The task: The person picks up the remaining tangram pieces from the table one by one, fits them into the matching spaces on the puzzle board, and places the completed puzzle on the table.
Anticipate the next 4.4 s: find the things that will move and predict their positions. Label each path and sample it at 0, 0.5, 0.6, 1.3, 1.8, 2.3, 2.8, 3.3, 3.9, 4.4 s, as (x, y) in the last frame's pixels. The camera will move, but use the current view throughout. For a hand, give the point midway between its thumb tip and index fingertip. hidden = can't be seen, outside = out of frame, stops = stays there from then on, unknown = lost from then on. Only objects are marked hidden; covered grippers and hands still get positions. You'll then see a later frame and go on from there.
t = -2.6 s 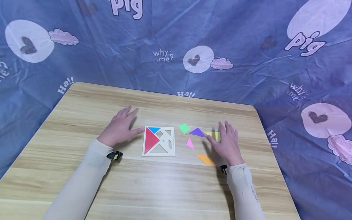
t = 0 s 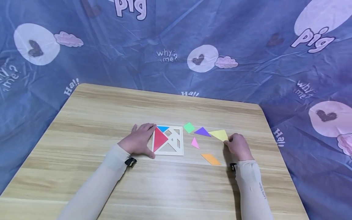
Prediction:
large yellow triangle: (220, 134) (220, 134) (221, 134) (224, 127) (221, 124) (217, 125) (213, 125) (211, 126) (208, 127) (207, 128)
right hand: (231, 145) (231, 143) (232, 143) (235, 135) (234, 130) (230, 130) (226, 131) (224, 131) (221, 133) (220, 133)

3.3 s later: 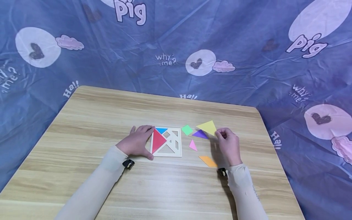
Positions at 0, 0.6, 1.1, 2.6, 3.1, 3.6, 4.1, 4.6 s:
large yellow triangle: (208, 127) (206, 128) (204, 129) (203, 129) (202, 130) (199, 131) (190, 136) (175, 142)
right hand: (221, 133) (219, 134) (217, 134) (215, 134) (215, 135) (211, 136) (202, 140) (187, 143)

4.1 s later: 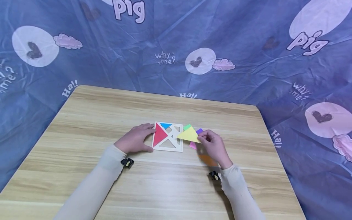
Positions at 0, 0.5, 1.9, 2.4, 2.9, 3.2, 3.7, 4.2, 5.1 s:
large yellow triangle: (190, 135) (175, 141) (167, 144) stops
right hand: (202, 139) (187, 143) (180, 146) (181, 144) (196, 138) (198, 138) (203, 136) (211, 131) (212, 137)

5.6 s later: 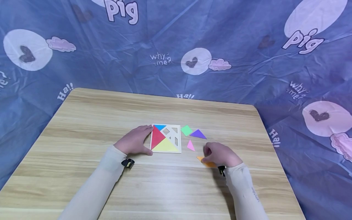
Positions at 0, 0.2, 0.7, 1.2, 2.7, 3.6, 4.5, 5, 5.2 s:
orange parallelogram: (207, 161) (207, 161) (206, 160) (206, 159) (204, 155) (205, 153) (206, 135) (205, 139) (202, 138)
right hand: (208, 160) (209, 162) (207, 160) (207, 159) (206, 155) (207, 153) (210, 137) (207, 134) (207, 134)

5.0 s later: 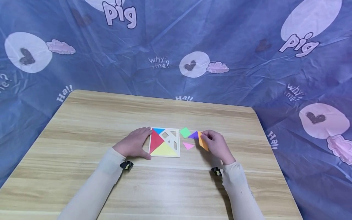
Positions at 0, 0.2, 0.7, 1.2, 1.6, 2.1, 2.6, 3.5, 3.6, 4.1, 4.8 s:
orange parallelogram: (203, 141) (200, 140) (199, 138) (197, 138) (197, 139) (195, 140) (191, 143) (179, 141) (178, 141) (176, 142) (176, 145)
right hand: (205, 136) (206, 136) (205, 134) (205, 133) (204, 134) (201, 135) (197, 138) (185, 137) (183, 137) (180, 138) (180, 142)

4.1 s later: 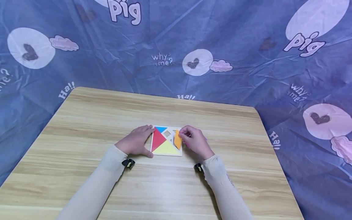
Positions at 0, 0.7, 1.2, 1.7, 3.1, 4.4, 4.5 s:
right hand: (182, 136) (181, 140) (181, 143) (180, 147) (189, 140) (199, 132) (199, 133)

